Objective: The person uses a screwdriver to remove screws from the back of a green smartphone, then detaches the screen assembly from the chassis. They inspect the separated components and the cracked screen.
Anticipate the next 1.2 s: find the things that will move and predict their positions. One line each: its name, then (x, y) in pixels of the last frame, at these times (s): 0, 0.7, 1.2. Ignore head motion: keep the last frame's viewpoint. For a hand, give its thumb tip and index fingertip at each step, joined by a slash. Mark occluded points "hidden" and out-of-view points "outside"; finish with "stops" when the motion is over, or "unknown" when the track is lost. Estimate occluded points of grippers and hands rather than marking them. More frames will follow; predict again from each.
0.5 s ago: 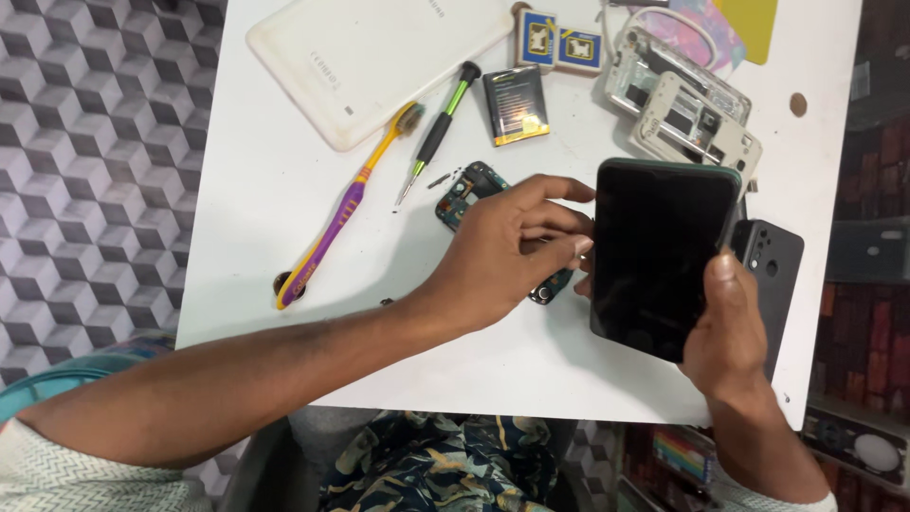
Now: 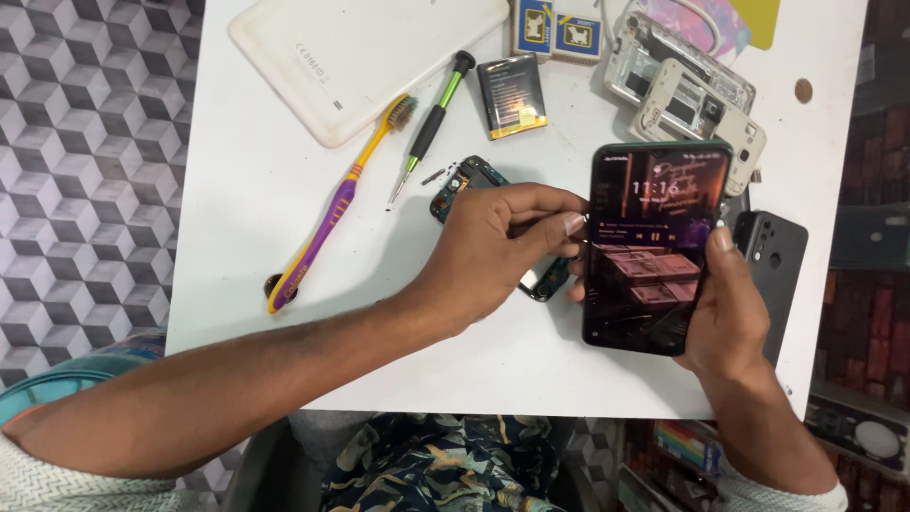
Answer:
green smartphone: (654, 246) (640, 246) (633, 248)
right hand: (724, 230)/(656, 219) (709, 226)/(635, 217) (706, 229)/(636, 224)

